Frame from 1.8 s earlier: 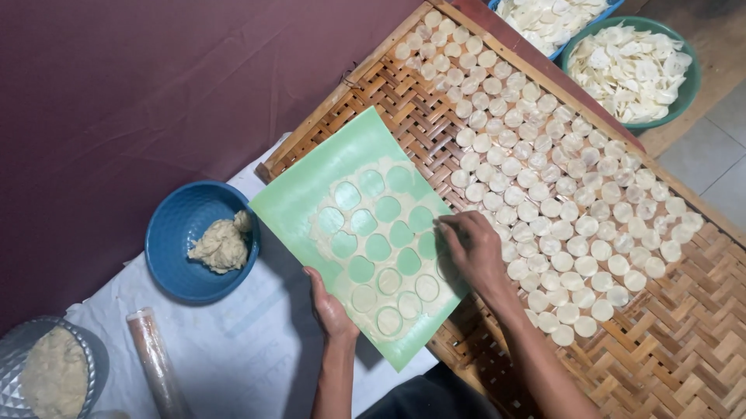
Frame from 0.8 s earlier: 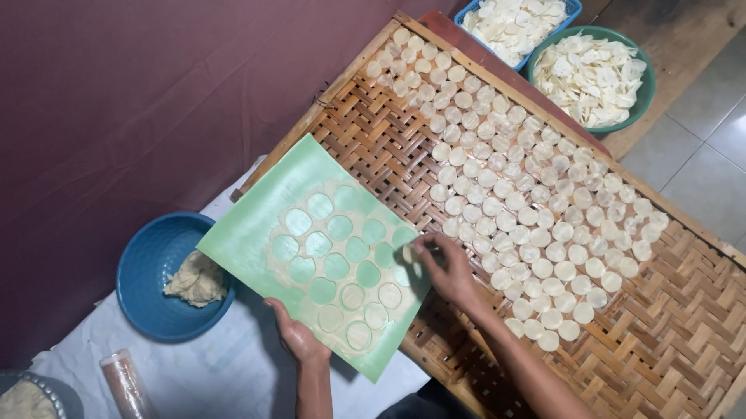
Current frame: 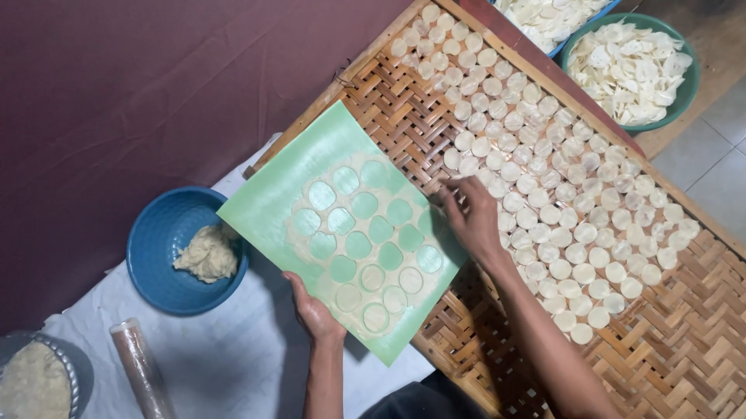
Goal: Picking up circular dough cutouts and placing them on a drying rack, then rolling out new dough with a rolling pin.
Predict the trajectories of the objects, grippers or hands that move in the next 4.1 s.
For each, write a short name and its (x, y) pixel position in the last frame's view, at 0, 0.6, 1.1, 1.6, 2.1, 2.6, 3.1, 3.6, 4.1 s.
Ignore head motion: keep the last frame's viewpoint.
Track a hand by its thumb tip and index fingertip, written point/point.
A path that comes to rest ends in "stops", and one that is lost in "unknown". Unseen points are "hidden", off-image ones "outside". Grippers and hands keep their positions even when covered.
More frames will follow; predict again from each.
green plastic sheet: (347, 233) (342, 236) (336, 252) (332, 254) (331, 255) (335, 254) (334, 245) (339, 238) (327, 239)
thin sheet of dough trimmings: (361, 239) (358, 247) (352, 259) (351, 262) (348, 264) (354, 264) (353, 252) (355, 244) (350, 251)
round dough cutout: (410, 279) (410, 279) (402, 302) (449, 197) (456, 195) stops
round dough cutout: (372, 277) (372, 277) (372, 277) (372, 277) (372, 277) (367, 300) (391, 278) (433, 168) (445, 169)
left hand: (285, 279)/(307, 253) (273, 285)/(296, 256) (271, 291)/(291, 269) (273, 305)/(293, 275) (267, 304)/(287, 277) (272, 305)/(292, 276) (275, 295)/(300, 265) (278, 284)/(302, 257) (267, 285)/(287, 260)
right hand: (442, 189)/(440, 183) (414, 284)/(413, 278) (408, 297)/(404, 284) (451, 193)/(455, 189) (440, 218)/(436, 209) (374, 301)/(381, 293) (395, 275)/(393, 268) (439, 166)/(440, 163) (423, 242)/(422, 234)

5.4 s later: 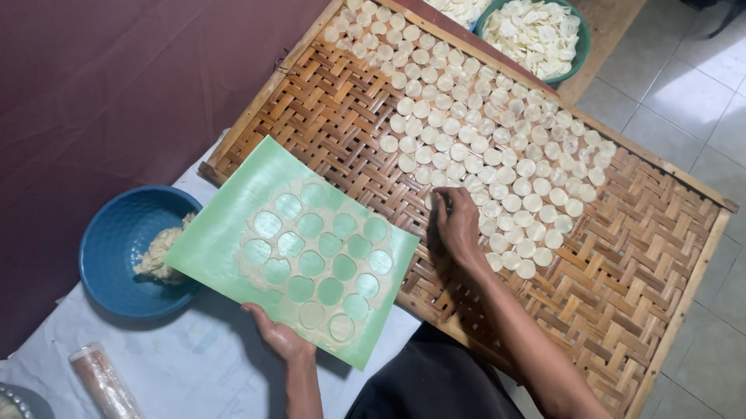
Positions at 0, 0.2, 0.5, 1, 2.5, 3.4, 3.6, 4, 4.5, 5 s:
green plastic sheet: (297, 250) (302, 247) (310, 246) (310, 246) (306, 242) (329, 234) (331, 238) (339, 236) (318, 243) (332, 256)
thin sheet of dough trimmings: (318, 258) (322, 257) (330, 254) (335, 256) (330, 252) (351, 240) (354, 246) (362, 246) (342, 253) (349, 260)
round dough cutout: (340, 328) (340, 328) (340, 328) (340, 328) (454, 209) stops
round dough cutout: (311, 314) (311, 314) (311, 314) (311, 314) (311, 314) (311, 314) (345, 322) (355, 321) (461, 230) (465, 220)
left hand: (243, 309)/(262, 280) (248, 304)/(268, 274) (250, 295)/(265, 272) (256, 302)/(269, 276) (262, 307)/(276, 275) (279, 301)/(296, 271) (287, 302)/(314, 275) (291, 296)/(313, 271) (276, 307)/(286, 278) (275, 314)/(293, 284)
right hand: (435, 195)/(435, 192) (436, 193)/(441, 190) (437, 206)/(435, 199) (378, 313)/(374, 305) (457, 203)/(460, 201) (362, 309)/(354, 300) (354, 313)/(356, 305) (360, 314)/(359, 311) (463, 229)/(464, 223) (470, 227)/(473, 218)

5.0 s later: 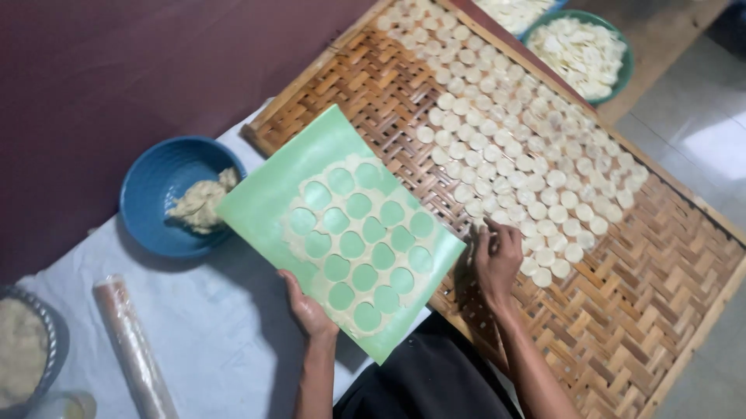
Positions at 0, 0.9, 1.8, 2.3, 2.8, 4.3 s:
green plastic sheet: (345, 233) (221, 349) (223, 341) (217, 339) (214, 343) (241, 328)
thin sheet of dough trimmings: (359, 241) (238, 337) (240, 316) (231, 313) (213, 312) (252, 291)
small translucent round cutter: hidden hidden (313, 288) (252, 350) (280, 297) (278, 278)
left hand: (281, 278)/(301, 253) outside/(240, 395) (202, 414)/outside outside outside (182, 380)/(184, 384)
right hand: (483, 231)/(486, 223) (303, 279)/(290, 258) (312, 292)/(319, 278) (265, 355)/(263, 335) (268, 301)/(281, 284) (288, 283)/(288, 263)

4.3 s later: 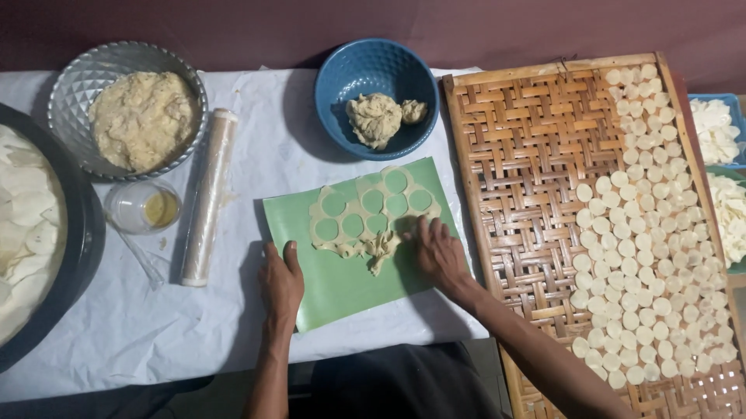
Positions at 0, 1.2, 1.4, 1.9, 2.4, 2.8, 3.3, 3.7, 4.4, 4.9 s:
green plastic sheet: (361, 242) (373, 241) (375, 244) (378, 241) (377, 240) (378, 242) (382, 247) (385, 247) (395, 256) (395, 256)
thin sheet of dough trimmings: (373, 221) (361, 228) (367, 226) (362, 232) (379, 237) (377, 255) (377, 251) (377, 251) (390, 257) (387, 257)
small translucent round cutter: (408, 227) (380, 203) (407, 177) (350, 181) (384, 209) (406, 195) (431, 179) (438, 164) stops
left hand: (294, 245)/(283, 249) (301, 244)/(289, 246) (303, 244)/(291, 244) (305, 241)/(293, 244) (302, 239)/(289, 236) (303, 240)/(292, 240) (303, 238)/(296, 236) (308, 253)/(293, 243) (375, 267)/(380, 255) (378, 264)/(383, 243)
right hand: (414, 237)/(422, 222) (376, 214)/(387, 197) (400, 180)/(419, 173) (361, 190)/(360, 171) (382, 214)/(393, 203) (336, 243)/(337, 225) (422, 184)/(437, 165) (419, 189)/(427, 171) (411, 268)/(401, 263) (396, 271)/(396, 248)

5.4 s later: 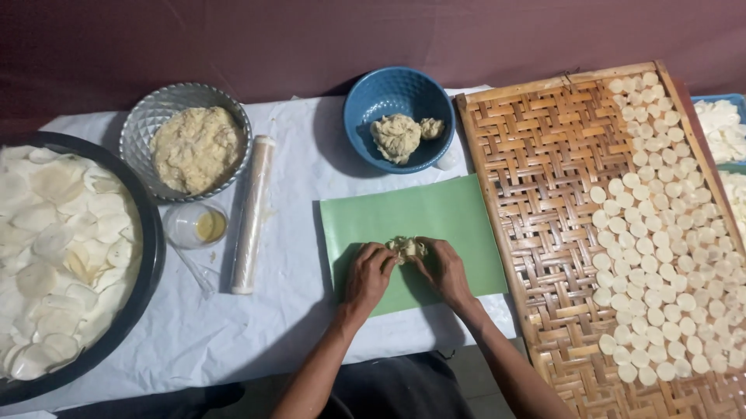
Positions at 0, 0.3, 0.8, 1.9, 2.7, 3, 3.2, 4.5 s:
plastic-wrapped rolling pin: (253, 215) (253, 215) (269, 228) (410, 260) (402, 245) (409, 257) (409, 264) (417, 285)
left hand: (395, 259)/(394, 257) (309, 243)/(293, 227) (285, 290)/(258, 278) (374, 239)/(361, 209) (382, 209)/(347, 188) (381, 250)/(372, 219) (384, 254)/(361, 222) (381, 265)/(359, 240)
right hand: (415, 258)/(418, 241) (429, 251)/(426, 240) (467, 248)/(473, 239) (438, 249)/(447, 238) (422, 214)/(427, 190) (437, 250)/(435, 224) (435, 250)/(433, 224) (445, 282)/(441, 260)

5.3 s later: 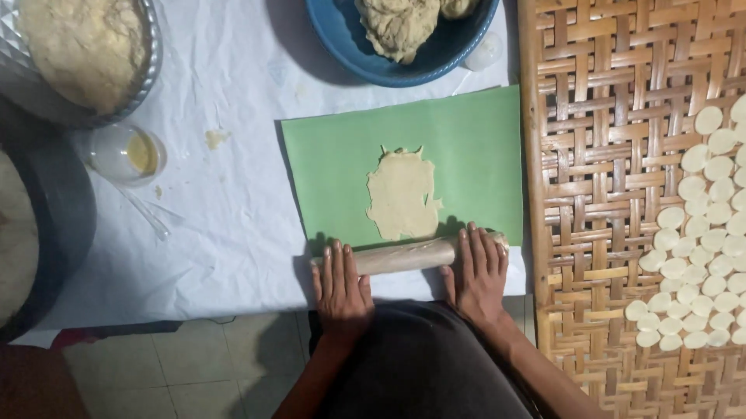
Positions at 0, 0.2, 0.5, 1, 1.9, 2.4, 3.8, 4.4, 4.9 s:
green plastic sheet: (406, 175) (406, 175) (406, 175) (406, 175) (406, 175) (408, 213) (397, 223) (395, 216) (395, 216)
plastic-wrapped rolling pin: (408, 256) (404, 257) (405, 249) (406, 204) (405, 241) (401, 253) (385, 221) (390, 161) (397, 198)
left hand: (368, 278)/(348, 245) (366, 259)/(343, 224) (359, 235)/(346, 199) (367, 176)/(331, 137) (402, 258)/(375, 217) (382, 265)/(385, 244) (375, 238)/(372, 215) (373, 119)/(326, 75) (370, 197)/(350, 160)
right hand: (441, 264)/(460, 228) (439, 246)/(457, 205) (447, 220)/(454, 182) (436, 173)/(455, 122) (452, 128)/(440, 94) (441, 175)/(443, 131) (422, 195)/(430, 145) (423, 96)/(439, 60) (426, 183)/(436, 139)

